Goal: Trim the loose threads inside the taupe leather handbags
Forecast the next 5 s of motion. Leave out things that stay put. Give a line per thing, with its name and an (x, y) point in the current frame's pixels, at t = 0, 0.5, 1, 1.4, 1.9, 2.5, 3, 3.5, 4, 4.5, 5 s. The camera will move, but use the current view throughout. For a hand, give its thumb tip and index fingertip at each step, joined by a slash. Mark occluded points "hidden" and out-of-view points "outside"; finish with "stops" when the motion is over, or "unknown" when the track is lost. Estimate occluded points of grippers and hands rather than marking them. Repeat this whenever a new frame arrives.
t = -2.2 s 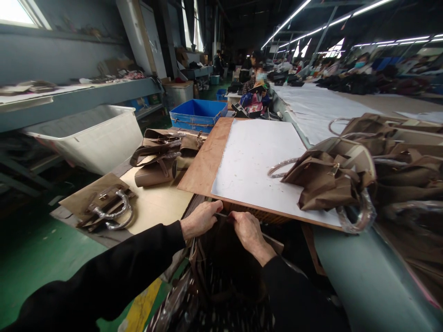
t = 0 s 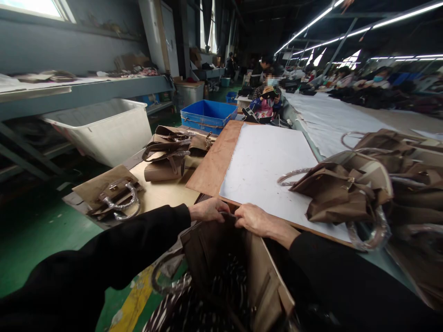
taupe leather handbag: (232, 269) (239, 249) (219, 239) (228, 275) (228, 269) stops
left hand: (222, 222)/(229, 220) (223, 212)/(230, 204) (223, 206)/(230, 202) (226, 235)/(236, 228) (225, 227)/(228, 225) (235, 229)/(237, 232) (233, 239)/(234, 242) (237, 234)/(239, 235) (244, 238)/(244, 241) (242, 233)/(244, 239) (243, 234)/(244, 237)
right hand: (239, 226)/(240, 228) (259, 219)/(261, 221) unknown

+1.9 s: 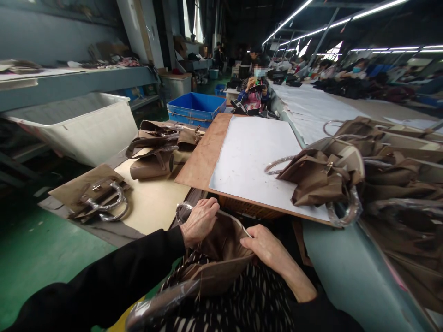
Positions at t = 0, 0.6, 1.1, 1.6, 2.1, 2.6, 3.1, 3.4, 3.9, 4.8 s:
left hand: (215, 217)/(218, 216) (225, 219)/(227, 221) (223, 229)/(223, 231) (226, 223)/(229, 224) (233, 226)/(234, 229) (232, 222)/(234, 227) (233, 222)/(234, 225) (234, 223)/(235, 226) (234, 224)/(235, 225) (227, 222)/(233, 218)
right hand: (246, 241)/(252, 249) (248, 244)/(253, 249) (246, 242)/(247, 248) (246, 241)/(250, 246) (248, 244)/(253, 248) (240, 232)/(243, 234) (240, 229)/(243, 236) (240, 230)/(243, 237) (241, 230)/(241, 235) (239, 226)/(239, 232)

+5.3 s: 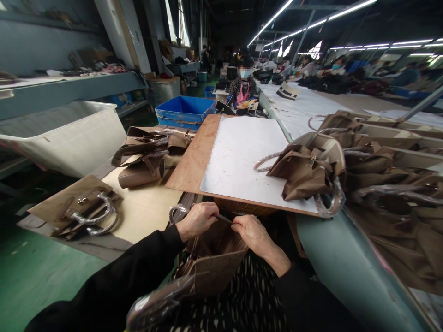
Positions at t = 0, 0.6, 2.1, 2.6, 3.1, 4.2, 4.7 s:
left hand: (214, 218)/(215, 220) (216, 218)/(216, 220) (209, 217)/(214, 212) (200, 217)/(204, 213) (202, 217)/(202, 217) (201, 219)/(203, 220) (203, 220)/(204, 223)
right hand: (233, 226)/(237, 235) (230, 225)/(235, 234) (219, 220)/(219, 225) (222, 221)/(223, 229) (218, 221)/(222, 228) (209, 220)/(210, 228) (209, 219)/(210, 225)

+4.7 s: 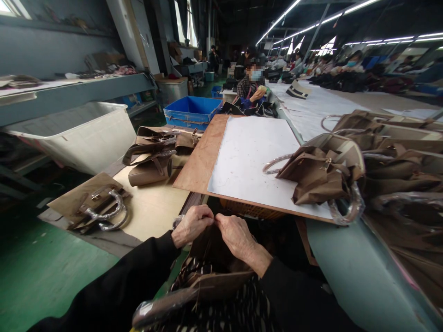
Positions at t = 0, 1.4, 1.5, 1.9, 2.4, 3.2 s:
left hand: (210, 221)/(212, 224) (211, 221)/(213, 226) (212, 221)/(213, 226) (212, 221)/(214, 227) (214, 223)/(219, 225) (218, 228)/(221, 228)
right hand: (217, 220)/(218, 227) (216, 229)/(217, 229) (216, 228)/(217, 230) (217, 226)/(217, 232) (219, 223)/(221, 229) (223, 226)/(225, 236)

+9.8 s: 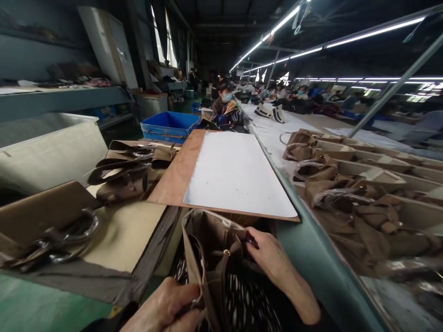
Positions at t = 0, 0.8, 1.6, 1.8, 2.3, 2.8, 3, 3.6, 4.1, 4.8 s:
taupe leather handbag: (216, 258) (175, 260) (196, 255) (201, 256) (203, 250) (208, 249) (208, 250) (208, 251) (208, 251) (203, 257)
left hand: (200, 312)/(197, 322) (165, 229)/(175, 227) (201, 231)/(208, 231) (205, 236)/(207, 238) (207, 245)/(211, 243) (214, 246)/(222, 246) (214, 247)/(222, 245) (215, 247)/(224, 243) (216, 249)/(217, 256) (212, 250)/(221, 254)
right hand: (248, 242)/(243, 240) (216, 256)/(210, 264) (224, 256)/(220, 261) (225, 257)/(219, 261) (228, 255)/(225, 259) (229, 254)/(226, 258) (231, 255)/(226, 258) (231, 258)/(228, 261) (231, 257)/(224, 259) (220, 255)/(224, 252)

